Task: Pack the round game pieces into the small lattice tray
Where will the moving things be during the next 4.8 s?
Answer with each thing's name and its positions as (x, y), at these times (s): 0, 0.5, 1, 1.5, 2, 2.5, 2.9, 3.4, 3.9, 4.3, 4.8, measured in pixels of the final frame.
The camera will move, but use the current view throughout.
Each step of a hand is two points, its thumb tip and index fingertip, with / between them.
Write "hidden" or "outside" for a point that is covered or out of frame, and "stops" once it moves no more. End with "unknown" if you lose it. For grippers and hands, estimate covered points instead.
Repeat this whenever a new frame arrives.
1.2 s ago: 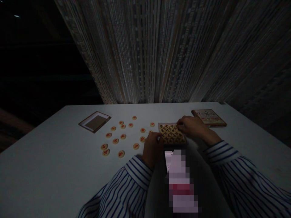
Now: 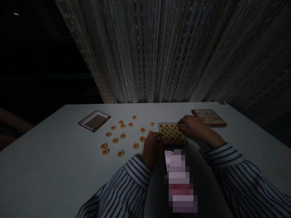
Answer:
right hand: (179, 126)/(179, 125) (176, 125)/(178, 126) (177, 125)/(179, 125) (182, 131)/(181, 129) (181, 130)/(181, 130) (182, 131)/(181, 130) (181, 136)/(183, 134) stops

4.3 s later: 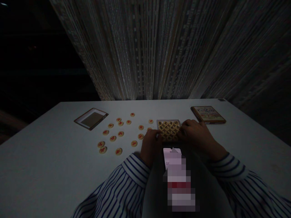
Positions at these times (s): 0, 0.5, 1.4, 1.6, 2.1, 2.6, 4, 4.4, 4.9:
left hand: (159, 135)/(161, 133) (159, 135)/(161, 133) (159, 135)/(160, 131) (160, 135)/(161, 131) (159, 135)/(160, 131) (158, 136)/(160, 133) (153, 161)/(158, 156) (154, 161)/(158, 155) (146, 135)/(148, 129)
right hand: (179, 132)/(182, 132) (179, 131)/(182, 132) (184, 132)/(182, 129) (184, 132)/(182, 129) (184, 131)/(181, 130) (185, 129)/(182, 131) (195, 137)/(191, 136) (193, 140)/(189, 139) (173, 127)/(170, 125)

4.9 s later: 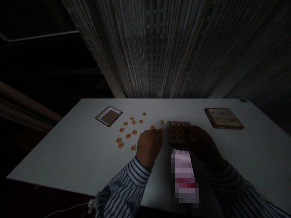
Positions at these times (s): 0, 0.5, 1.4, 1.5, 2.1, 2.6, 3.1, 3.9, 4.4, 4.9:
round wooden game piece with red character: (152, 136) (152, 136) (154, 136) (154, 135) (158, 134) (164, 133) hidden hidden hidden hidden
left hand: (159, 138)/(160, 133) (151, 137)/(147, 130) (154, 137)/(153, 131) (154, 137)/(153, 131) (158, 138)/(156, 131) (165, 136)/(165, 129) (176, 134)/(175, 127) (182, 143)/(183, 136) (181, 141)/(182, 138) (179, 140)/(181, 137)
right hand: (185, 134)/(181, 130) (175, 142)/(171, 140) (181, 137)/(177, 136) (181, 137)/(177, 136) (182, 136)/(179, 136) (184, 135)/(181, 134) (189, 134)/(186, 132) (188, 138)/(186, 137) (188, 139)/(185, 136) (186, 142)/(183, 137)

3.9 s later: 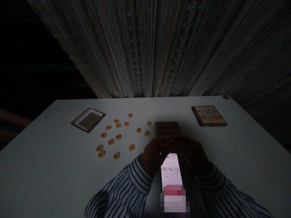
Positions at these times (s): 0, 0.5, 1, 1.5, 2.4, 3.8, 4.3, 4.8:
left hand: (168, 147)/(169, 139) (167, 144)/(169, 141) (165, 143)/(168, 140) (166, 143)/(168, 141) (157, 141)/(156, 135) stops
right hand: (174, 141)/(172, 140) (174, 143)/(171, 140) (172, 146)/(169, 140) (171, 148)/(169, 140) (183, 140)/(182, 135) (180, 143)/(179, 138) stops

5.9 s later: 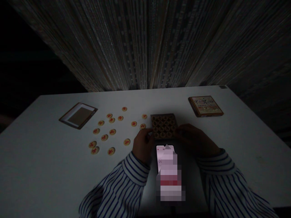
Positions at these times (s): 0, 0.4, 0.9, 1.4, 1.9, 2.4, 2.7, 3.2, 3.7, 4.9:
left hand: (152, 135)/(153, 129) (152, 135)/(153, 130) (153, 135)/(154, 130) (153, 135)/(153, 130) (152, 135)/(153, 130) (153, 135)/(153, 130) (152, 135)/(153, 130) (152, 135)/(152, 130) (152, 135)/(153, 131) (136, 160)/(139, 157)
right hand: (177, 134)/(175, 131) (177, 135)/(175, 132) (177, 135)/(175, 132) (177, 134)/(175, 125) (177, 138)/(174, 123) (177, 137)/(174, 123) (177, 138)/(174, 124) (181, 128)/(180, 123) (185, 125)/(182, 124) (178, 131)/(178, 130)

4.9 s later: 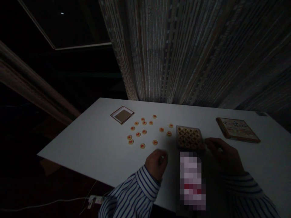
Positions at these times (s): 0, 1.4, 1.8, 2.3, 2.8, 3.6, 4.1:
left hand: (165, 156)/(167, 156) (144, 154)/(146, 150) (130, 149)/(129, 143) (131, 146)/(128, 140) (130, 145)/(128, 139) (130, 145)/(127, 141) (132, 146)/(128, 141)

